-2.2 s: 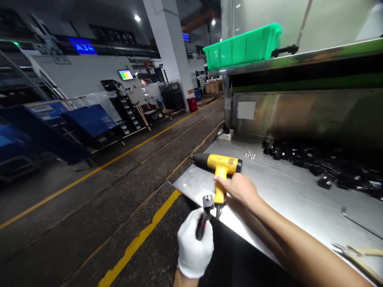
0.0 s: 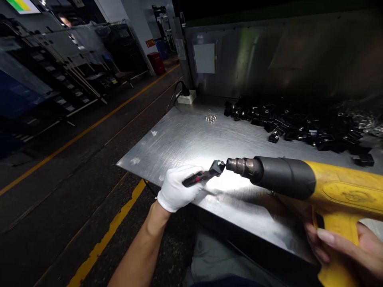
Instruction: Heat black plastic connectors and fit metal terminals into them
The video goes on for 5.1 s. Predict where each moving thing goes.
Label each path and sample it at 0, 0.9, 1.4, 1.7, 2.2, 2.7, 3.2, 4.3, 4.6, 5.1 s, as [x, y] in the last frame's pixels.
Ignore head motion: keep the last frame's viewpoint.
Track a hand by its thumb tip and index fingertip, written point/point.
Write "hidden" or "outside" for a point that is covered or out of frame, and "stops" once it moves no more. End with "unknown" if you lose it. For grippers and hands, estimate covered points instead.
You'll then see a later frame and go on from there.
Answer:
right hand: [313, 225]/[312, 236] [313, 227]/[311, 236] [315, 229]/[311, 238] [314, 230]/[310, 240] [315, 230]/[310, 240] [315, 230]/[311, 240] [315, 230]/[309, 239] [316, 230]/[311, 232] [317, 231]/[312, 230] [318, 231]/[315, 226]

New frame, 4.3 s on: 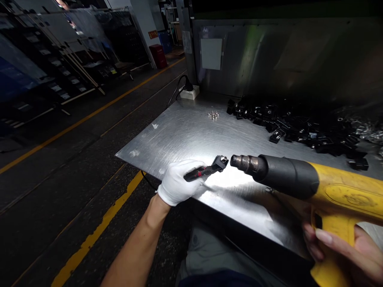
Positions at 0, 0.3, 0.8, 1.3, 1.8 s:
right hand: [313, 227]/[307, 229] [314, 228]/[308, 227] [314, 228]/[311, 223] stops

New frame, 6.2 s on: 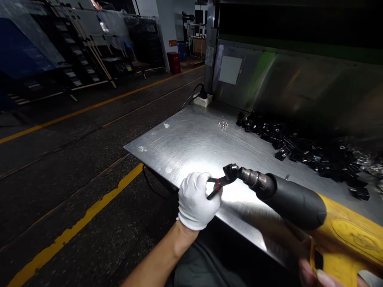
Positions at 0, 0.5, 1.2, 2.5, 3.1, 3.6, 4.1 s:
yellow heat gun: hidden hidden [303, 250] hidden hidden [304, 249] [299, 242]
red and black pliers: [218, 184] [218, 184] [210, 188] [213, 190] stops
black plastic connector: [231, 171] [228, 171] [215, 176] [224, 178] stops
left hand: [213, 185]/[211, 181] [221, 187]/[210, 178] [216, 189]/[204, 180] [223, 193]/[205, 181] [222, 192]/[205, 181] [221, 190]/[205, 181] [220, 188]/[205, 180]

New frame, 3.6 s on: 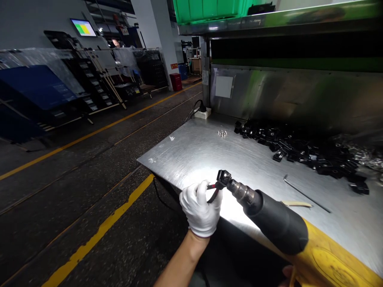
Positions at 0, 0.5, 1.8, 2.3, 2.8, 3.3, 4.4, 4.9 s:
yellow heat gun: [309, 246] [307, 242] hidden hidden [191, 140] stops
red and black pliers: [215, 189] [216, 189] [149, 204] [184, 200] [218, 197] [251, 194] [245, 199] [245, 204]
black plastic connector: [223, 178] [223, 177] [142, 184] [185, 183] [227, 183] [268, 182] [262, 194] [264, 201]
metal hex key: [307, 195] [307, 195] [307, 195] [307, 195] [302, 183] [328, 181] [303, 196] [313, 204]
left hand: [222, 190]/[208, 183] [221, 189]/[208, 182] [158, 204]/[159, 199] unknown
right hand: [261, 226]/[257, 218] [236, 176]/[235, 175] unknown

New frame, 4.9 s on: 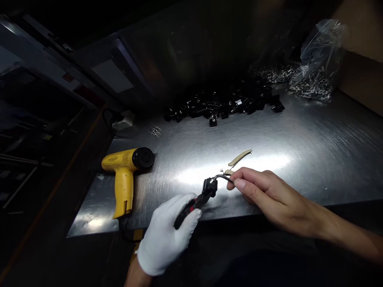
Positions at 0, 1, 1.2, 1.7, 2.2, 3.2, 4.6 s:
red and black pliers: [191, 207] [209, 228] [210, 228] [211, 230] [210, 230] [210, 229] [214, 225]
black plastic connector: [209, 187] [211, 205] [211, 206] [211, 206] [210, 208] [214, 208] [216, 204]
metal hex key: [227, 179] [222, 201] [221, 201] [220, 205] [219, 208] [223, 206] [226, 200]
left hand: [198, 211]/[202, 207] [208, 230]/[219, 246] [210, 231]/[217, 256] [211, 233]/[223, 250] [210, 235]/[222, 252] [212, 236]/[220, 238] [212, 227]/[223, 245]
right hand: [237, 182]/[234, 197] [225, 208]/[214, 196] [227, 216]/[215, 196] [227, 225]/[217, 197] [226, 229]/[218, 201] [228, 215]/[220, 200] [230, 207]/[223, 193]

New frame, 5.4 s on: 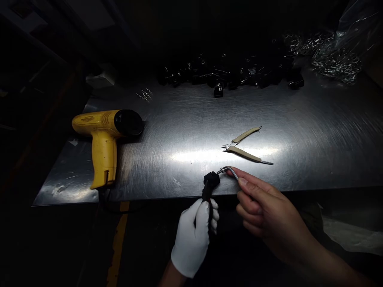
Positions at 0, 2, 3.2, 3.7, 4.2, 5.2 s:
red and black pliers: [207, 199] [293, 216] hidden hidden [206, 184] [214, 193]
metal hex key: [234, 174] [305, 108] [335, 98] [341, 110] stops
black plastic connector: [218, 91] [218, 91] [218, 91] [211, 89] [223, 144] [236, 158]
left hand: [206, 201]/[217, 212] [306, 223]/[294, 236] unknown
right hand: [241, 180]/[227, 172] [295, 114]/[291, 109] [311, 108]/[305, 101] [205, 95]/[204, 86] [231, 152]/[216, 136] [253, 178]/[232, 157]

